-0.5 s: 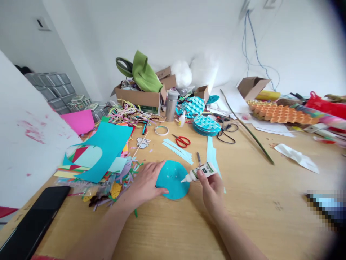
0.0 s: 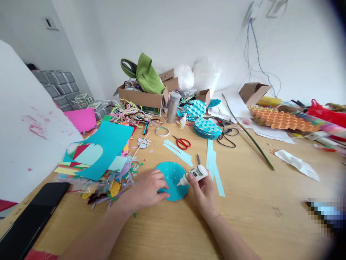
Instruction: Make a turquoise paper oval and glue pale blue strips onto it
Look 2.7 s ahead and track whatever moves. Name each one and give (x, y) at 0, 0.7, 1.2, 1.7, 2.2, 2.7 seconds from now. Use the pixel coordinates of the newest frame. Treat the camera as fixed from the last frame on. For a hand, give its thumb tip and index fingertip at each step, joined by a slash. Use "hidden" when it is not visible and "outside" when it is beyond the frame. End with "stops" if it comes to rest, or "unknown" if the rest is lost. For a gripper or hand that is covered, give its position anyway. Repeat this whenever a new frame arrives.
white glue bottle: (195, 174) (190, 176) stops
right hand: (189, 173)/(191, 175) (184, 177)/(189, 179) stops

